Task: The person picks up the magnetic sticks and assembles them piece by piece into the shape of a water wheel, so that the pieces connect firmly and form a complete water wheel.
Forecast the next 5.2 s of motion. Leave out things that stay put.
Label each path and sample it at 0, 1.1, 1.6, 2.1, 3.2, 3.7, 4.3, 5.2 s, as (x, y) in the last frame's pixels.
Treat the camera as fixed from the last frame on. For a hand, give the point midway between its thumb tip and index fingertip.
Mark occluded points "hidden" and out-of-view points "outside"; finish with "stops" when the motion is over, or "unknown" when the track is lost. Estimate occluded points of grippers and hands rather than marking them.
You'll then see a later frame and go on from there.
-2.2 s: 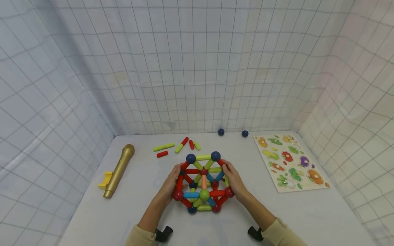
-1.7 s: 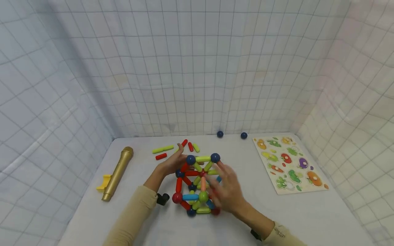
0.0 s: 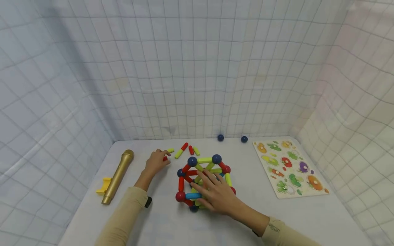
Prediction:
red magnetic stick: (165, 159) (176, 166) (197, 184) stops
lime green magnetic stick: (158, 153) (158, 153) (158, 153) hidden (193, 161) (211, 180) (210, 184) (210, 184)
left hand: (165, 158) (172, 164) (193, 183) unknown
right hand: (188, 193) (204, 185) (212, 189) (212, 190) (217, 189) (216, 189) (225, 159) (233, 144)

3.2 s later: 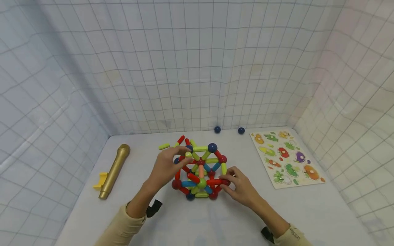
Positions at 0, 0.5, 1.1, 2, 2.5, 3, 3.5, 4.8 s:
lime green magnetic stick: (188, 156) (206, 174) (206, 177) stops
dark blue magnetic ball: (241, 131) (241, 131) (241, 131) (237, 137) (232, 139) (212, 170) (215, 173) (215, 173)
left hand: (184, 156) (203, 175) (202, 179) (202, 180) (202, 179) (201, 178) (190, 179) (190, 181)
right hand: (213, 183) (213, 183) (221, 152) (230, 137) (223, 141) (204, 173) (207, 174) (210, 137)

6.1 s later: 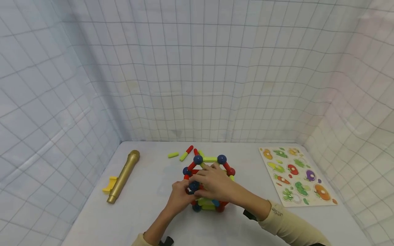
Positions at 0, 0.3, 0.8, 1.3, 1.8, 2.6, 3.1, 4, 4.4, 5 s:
lime green magnetic stick: (173, 154) (173, 154) (173, 154) (173, 154) (177, 154) (183, 186) (190, 187) stops
red magnetic stick: (190, 149) (190, 149) (190, 149) (190, 149) (190, 149) (190, 149) (190, 149) (190, 149) (188, 152) (178, 164)
left hand: (194, 189) (197, 190) (197, 189) (177, 172) (170, 154) (180, 188) (187, 188) (181, 154) (177, 154) (165, 164)
right hand: (186, 189) (204, 183) (214, 186) stops

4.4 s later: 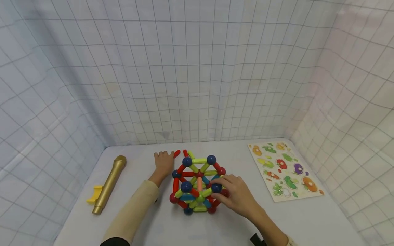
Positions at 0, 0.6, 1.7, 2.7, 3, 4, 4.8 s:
red magnetic stick: (177, 154) (167, 167) (167, 167) (167, 167) (167, 167) (169, 159) (186, 173)
left hand: (166, 157) (154, 168) (200, 183) (197, 181) (163, 157) (164, 156) (181, 161)

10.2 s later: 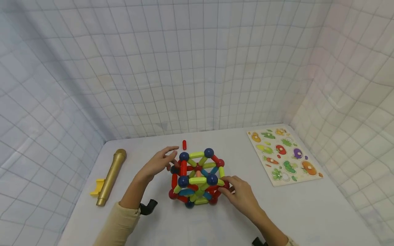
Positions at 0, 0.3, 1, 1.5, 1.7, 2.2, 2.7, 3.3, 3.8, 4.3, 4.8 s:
red magnetic stick: (184, 145) (184, 145) (186, 138) (208, 168) (211, 168) stops
left hand: (173, 150) (177, 141) (181, 136) (205, 161) (208, 155) (203, 149) (171, 148) (208, 148) (209, 154) (165, 153) (175, 161)
right hand: (213, 185) (212, 186) (213, 186) (212, 186) (212, 186) (212, 185) (219, 167) (179, 209) (182, 202) (212, 158) (208, 157)

